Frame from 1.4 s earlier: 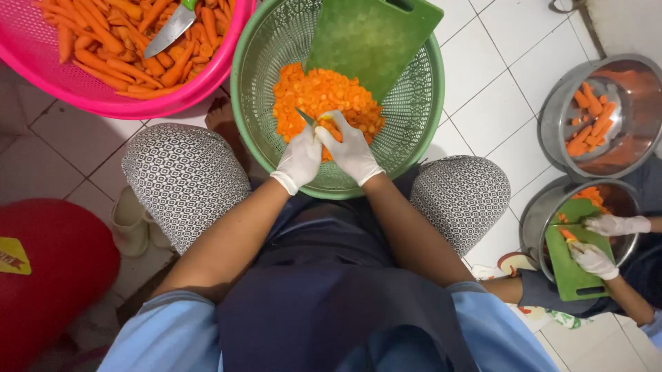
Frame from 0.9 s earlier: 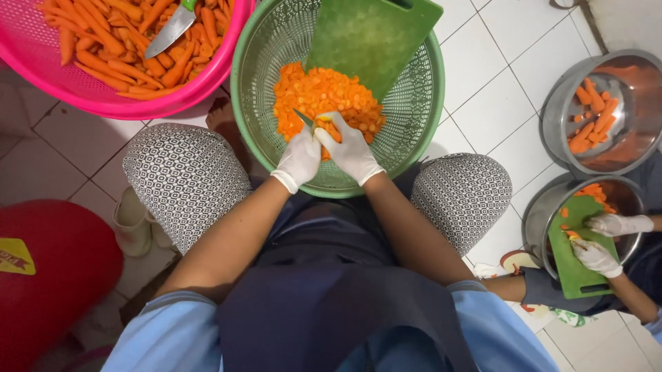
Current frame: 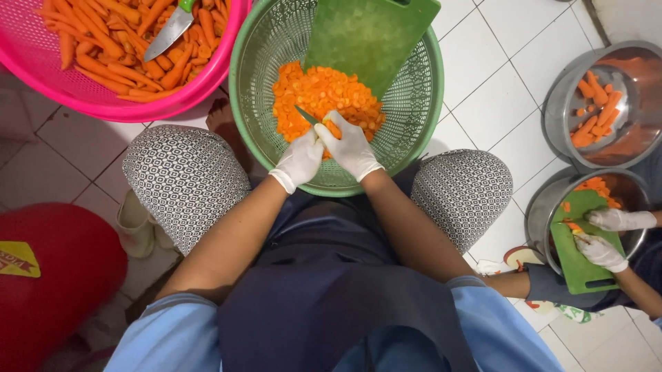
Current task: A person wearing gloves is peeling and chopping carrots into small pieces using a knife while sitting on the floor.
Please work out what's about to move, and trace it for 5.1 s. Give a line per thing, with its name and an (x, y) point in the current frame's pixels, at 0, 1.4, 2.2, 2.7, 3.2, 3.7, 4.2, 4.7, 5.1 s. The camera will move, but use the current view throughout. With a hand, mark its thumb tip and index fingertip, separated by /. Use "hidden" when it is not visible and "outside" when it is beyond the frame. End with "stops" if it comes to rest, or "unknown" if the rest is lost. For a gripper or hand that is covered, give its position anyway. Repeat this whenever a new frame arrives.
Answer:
short carrot piece: (331, 128) (328, 123) (330, 126) (315, 132) (323, 130) (308, 130) (325, 128) (310, 129) (324, 130)
right hand: (315, 131)/(322, 129) (317, 133)/(327, 122) (320, 131)/(327, 125) (320, 136)/(321, 118) (320, 130)/(328, 126) (320, 139)/(319, 114) (323, 130)/(328, 126) (320, 137)/(322, 118) (322, 133)/(327, 125)

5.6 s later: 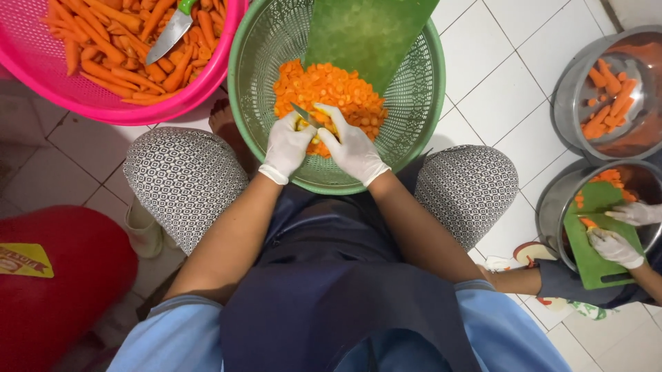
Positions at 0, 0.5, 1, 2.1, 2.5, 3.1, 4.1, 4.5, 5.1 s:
small paring knife: (311, 120) (313, 120) (309, 123) (306, 124) (308, 130) (292, 138) (322, 121) (324, 123) (315, 128)
short carrot piece: (305, 124) (314, 128) (304, 127) (309, 131) (308, 134) (294, 133) (89, 55) hidden hidden
left hand: (313, 130)/(315, 128) (322, 130)/(319, 138) (311, 134)/(314, 134) (311, 138)/(320, 128) (328, 140)/(325, 137) (317, 138)/(313, 129) (97, 71)/(100, 67) (133, 15)/(126, 12) outside
right hand: (320, 134)/(317, 110) (318, 132)/(324, 122) (317, 137)/(316, 119) (312, 137)/(317, 120) (310, 140)/(320, 138) (301, 152)/(299, 134) (328, 128)/(327, 128) (332, 127)/(327, 131) (323, 130)/(327, 137)

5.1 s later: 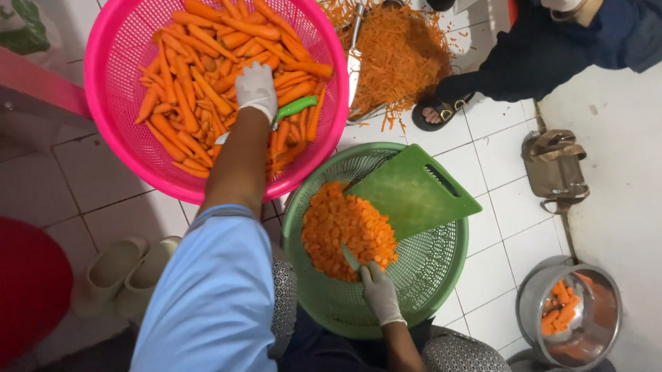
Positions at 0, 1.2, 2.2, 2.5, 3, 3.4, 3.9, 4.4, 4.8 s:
small paring knife: (355, 263) (457, 339) (404, 287) (379, 246) (339, 223) (442, 299) (409, 293) (397, 298) (397, 304)
small peeled carrot: (251, 64) (419, 298) (393, 303) (373, 282) (385, 291) (382, 279) stops
left hand: (264, 80)/(264, 76) (432, 310)/(418, 300) (406, 321)/(394, 312) (376, 288)/(361, 285) (378, 300)/(378, 285) (388, 293)/(377, 273) (394, 286)/(381, 272) (388, 294)/(372, 278) (387, 289)/(367, 285)
right hand: (363, 271)/(362, 275) (462, 357)/(470, 316) (408, 300)/(397, 305) (391, 251)/(389, 249) (359, 252)/(336, 217) (446, 312)/(426, 292) (418, 312)/(406, 286) (402, 313)/(402, 286) (398, 318)/(393, 292)

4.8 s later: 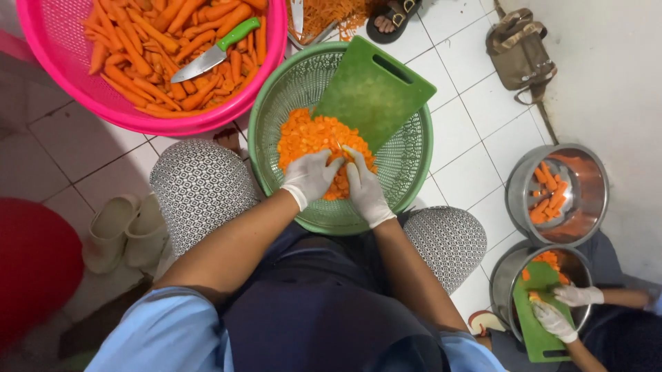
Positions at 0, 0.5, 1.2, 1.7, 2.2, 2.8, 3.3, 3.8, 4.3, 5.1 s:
small paring knife: (346, 157) (351, 160) (343, 160) (342, 157) (338, 160) (337, 160) (341, 158) (336, 161) stops
small peeled carrot: (337, 156) (342, 165) (337, 167) (338, 173) (332, 164) stops
left hand: (343, 159)/(328, 166) (346, 169)/(333, 178) (339, 171)/(331, 180) (346, 179)/(335, 187) (340, 166)/(332, 175) (339, 165)/(335, 176) (340, 182)/(336, 186) (339, 170)/(333, 178) stops
right hand: (349, 168)/(341, 149) (352, 167)/(345, 162) (344, 168)/(339, 163) (342, 165)/(340, 166) (343, 167)/(337, 161) (337, 166)/(337, 158) (338, 161)/(343, 159) (336, 166)/(333, 166) stops

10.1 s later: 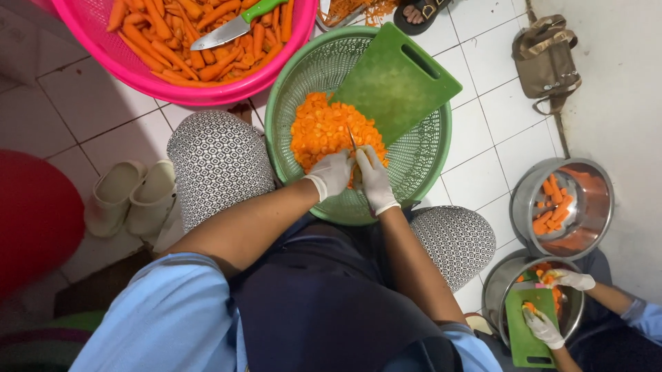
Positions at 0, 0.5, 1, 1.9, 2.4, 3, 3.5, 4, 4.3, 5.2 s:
small paring knife: (354, 146) (357, 145) (355, 146) (359, 143) (360, 141) (362, 142) (373, 141) (368, 136) stops
small peeled carrot: (351, 156) (354, 158) (352, 158) (356, 162) (355, 155) (356, 153) (364, 156) (359, 153) stops
left hand: (357, 165)/(350, 170) (356, 165)/(349, 170) (360, 168)/(352, 172) (355, 167)/(346, 173) (357, 159)/(349, 167) (358, 157)/(352, 160) (359, 147)/(366, 162) (360, 157)/(351, 160) stops
right hand: (361, 151)/(352, 156) (360, 146)/(355, 154) (360, 148)/(357, 158) (363, 143)/(362, 154) (364, 143)/(360, 156) (366, 144)/(363, 155) (370, 136)/(371, 133) (374, 137)/(369, 154) (369, 140)/(363, 151) (370, 137)/(366, 148)

